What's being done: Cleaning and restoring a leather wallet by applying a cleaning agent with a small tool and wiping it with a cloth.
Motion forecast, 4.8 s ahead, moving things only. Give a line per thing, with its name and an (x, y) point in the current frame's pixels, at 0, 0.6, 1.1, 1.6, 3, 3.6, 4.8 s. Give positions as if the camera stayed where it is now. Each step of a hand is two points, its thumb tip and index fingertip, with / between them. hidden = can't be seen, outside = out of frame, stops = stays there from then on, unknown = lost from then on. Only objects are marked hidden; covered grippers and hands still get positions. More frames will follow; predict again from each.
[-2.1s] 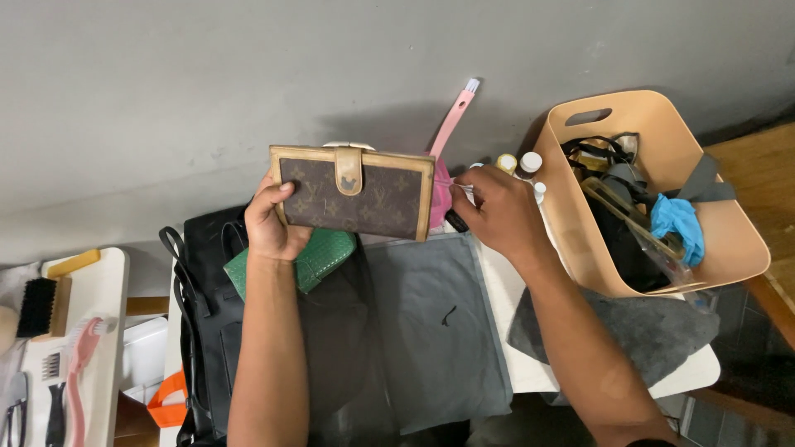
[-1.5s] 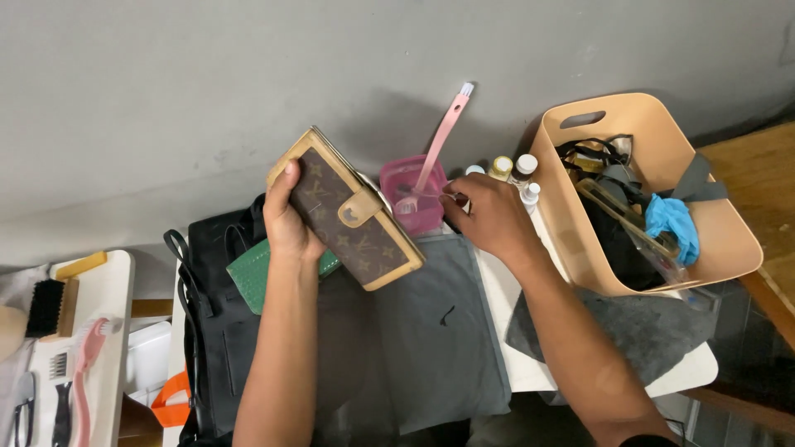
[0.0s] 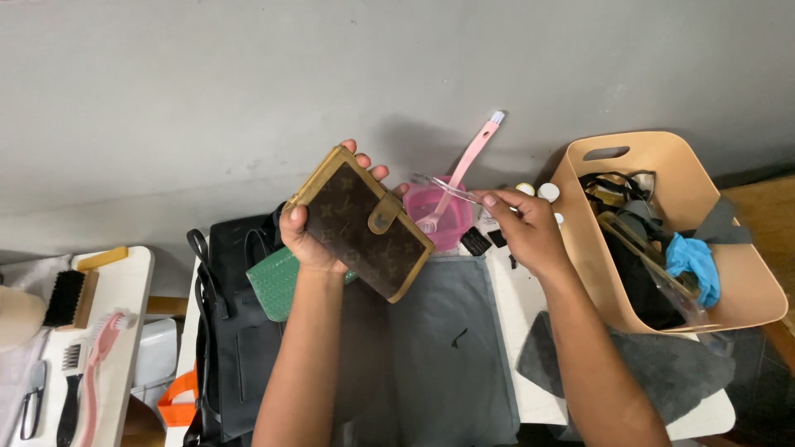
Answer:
brown monogram wallet with tan trim: (360, 223) (363, 221) (365, 227) (363, 231) (385, 231) (387, 233) (392, 238)
clear toothbrush: (465, 195) (459, 206) (464, 211) (466, 202) (414, 210) (415, 223) (403, 245)
left hand: (300, 215)/(353, 142) (287, 191)/(354, 138) (272, 196)/(355, 141) (295, 226)/(346, 141) (308, 204)/(374, 144) (308, 208)/(368, 142) (311, 212)/(378, 145)
right hand: (489, 196)/(476, 188) (477, 206)/(465, 202) (470, 216)/(464, 209) (487, 195)/(472, 196) (444, 216)/(428, 197) (442, 237)/(417, 215) (438, 261)/(407, 235)

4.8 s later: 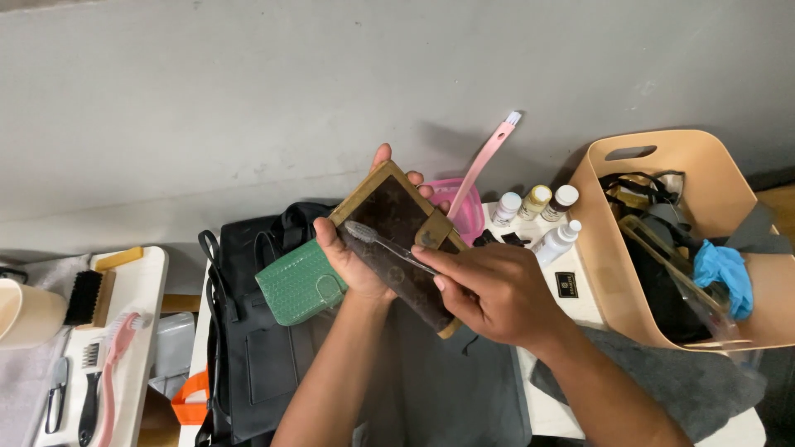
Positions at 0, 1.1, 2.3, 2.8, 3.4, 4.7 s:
clear toothbrush: (410, 257) (412, 242) (414, 246) (407, 262) (410, 264) (430, 227)
left hand: (317, 221)/(387, 150) (308, 219)/(383, 150) (296, 218)/(372, 149) (293, 219)/(370, 145) (296, 216)/(376, 151) (306, 217)/(383, 152)
right hand: (446, 275)/(414, 247) (447, 268)/(416, 235) (452, 264)/(418, 234) (446, 273)/(411, 250) (444, 283)/(411, 254) (459, 251)/(432, 216)

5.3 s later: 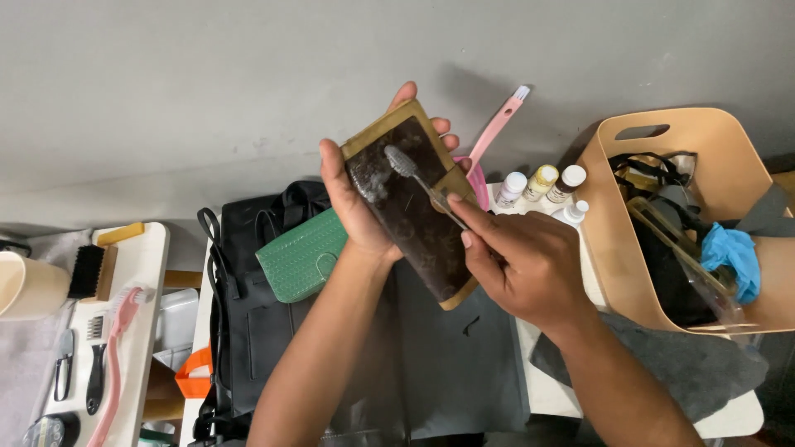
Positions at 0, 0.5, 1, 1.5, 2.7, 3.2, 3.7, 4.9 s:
brown monogram wallet with tan trim: (414, 205) (421, 213) (433, 219) (442, 225) (444, 227) (441, 223) stops
clear toothbrush: (442, 202) (451, 199) (456, 193) (470, 186) (463, 187) (462, 187) (469, 179) (465, 181)
left hand: (324, 142)/(412, 91) (327, 160)/(421, 101) (346, 172)/(426, 114) (350, 178)/(433, 119) (354, 183)/(436, 117) (349, 181)/(433, 116) stops
right hand: (473, 229)/(456, 200) (481, 224)/(463, 195) (489, 215)/(469, 184) (501, 210)/(482, 180) (499, 208)/(477, 180) (497, 210)/(475, 180) (501, 203)/(482, 172) (495, 207)/(477, 176)

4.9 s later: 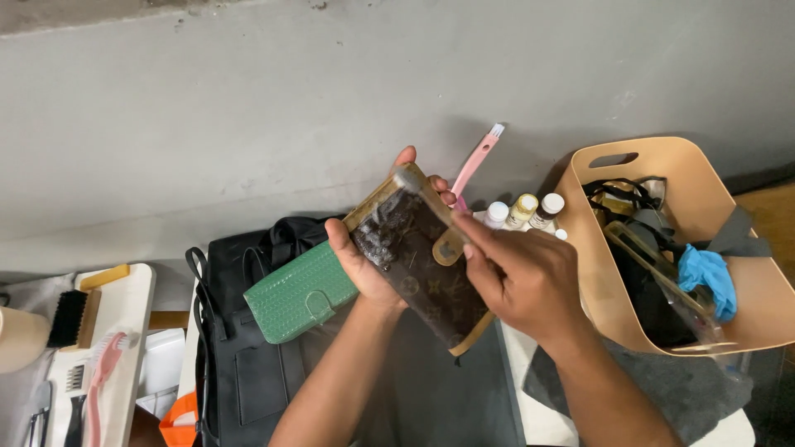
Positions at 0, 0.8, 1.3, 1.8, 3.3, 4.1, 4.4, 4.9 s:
brown monogram wallet with tan trim: (422, 258) (421, 257) (420, 255) (416, 255) (420, 265) (425, 276) stops
clear toothbrush: (447, 217) (437, 227) (440, 228) (426, 238) (438, 280) (450, 256) (450, 274) (445, 301)
left hand: (332, 223)/(412, 154) (328, 219)/(410, 152) (330, 217)/(407, 153) (320, 229)/(405, 152) (323, 203)/(432, 158) (343, 189)/(454, 178) (341, 191)/(453, 174) (358, 195)/(454, 172)
right hand: (477, 241)/(458, 213) (468, 248)/(448, 219) (471, 250)/(450, 221) (458, 260)/(438, 232) (469, 282)/(444, 270) (485, 263)/(459, 251) (476, 286)/(451, 270) (478, 305)/(452, 295)

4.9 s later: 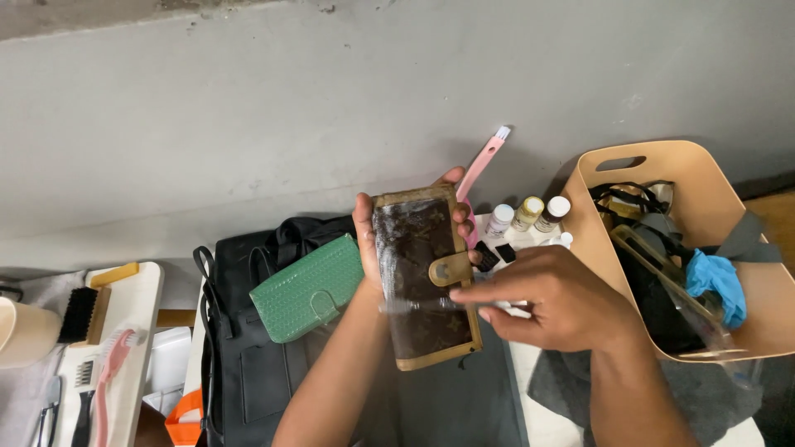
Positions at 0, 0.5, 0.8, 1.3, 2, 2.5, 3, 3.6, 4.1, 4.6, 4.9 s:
brown monogram wallet with tan trim: (425, 277) (419, 274) (417, 271) (415, 264) (410, 263) (413, 261) (415, 263) (418, 260) (420, 263) (431, 271) (435, 275)
clear toothbrush: (450, 303) (450, 311) (451, 295) (456, 278) (439, 276) (440, 253) (440, 263) (450, 282) (441, 266) (449, 253) (454, 254)
left hand: (363, 197)/(459, 175) (354, 195)/(453, 169) (347, 194)/(445, 165) (333, 199)/(423, 157) (326, 207)/(411, 154) (329, 208)/(412, 155) (332, 210)/(417, 156) (346, 207)/(419, 158) (334, 210)/(419, 160) (340, 208)/(451, 168) (351, 207)/(462, 178)
right hand: (482, 307)/(456, 297) (480, 315)/(456, 304) (479, 301)/(454, 286) (482, 286)/(460, 272) (464, 285)/(446, 271) (466, 262)/(445, 245) (464, 274)/(445, 258) (477, 287)/(456, 276) (470, 276)/(449, 259) (482, 265)/(466, 246) (487, 264)/(469, 250)

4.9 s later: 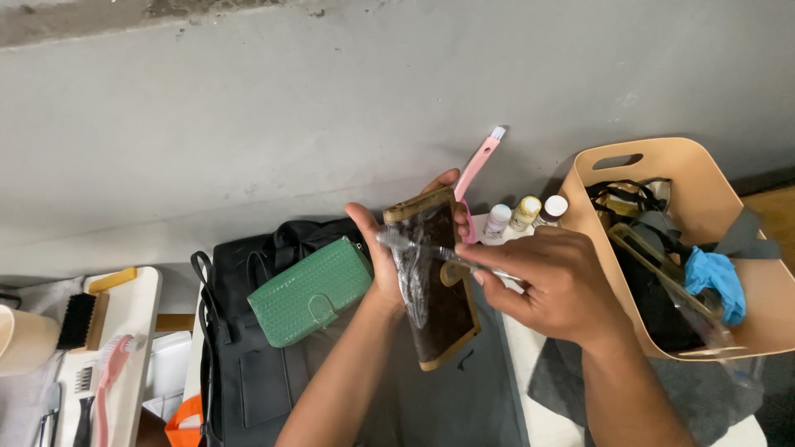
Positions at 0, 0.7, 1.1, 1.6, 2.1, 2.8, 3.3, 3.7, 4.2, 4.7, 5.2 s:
brown monogram wallet with tan trim: (431, 276) (424, 275) (421, 272) (416, 267) (413, 265) stops
clear toothbrush: (448, 255) (445, 264) (447, 251) (445, 270) (441, 268) (439, 242) (428, 248) (446, 226) (434, 237) (425, 256) (422, 264)
left hand: (346, 208)/(456, 178) (341, 210)/(447, 167) (332, 211)/(433, 162) (324, 212)/(417, 157) (321, 212)/(412, 158) (322, 216)/(410, 157) (328, 228)/(416, 160) (335, 236)/(410, 165) (334, 244)/(394, 166) (334, 246)/(393, 165) (340, 246)/(400, 166)
right hand: (482, 264)/(464, 250) (474, 275)/(455, 259) (473, 264)/(458, 244) (470, 278)/(452, 264) (474, 279)/(455, 264) (461, 260)/(448, 233) (454, 273)/(438, 243) (465, 245)/(455, 220) (456, 260)/(447, 232) (450, 275)/(435, 252) (452, 284)/(435, 259)

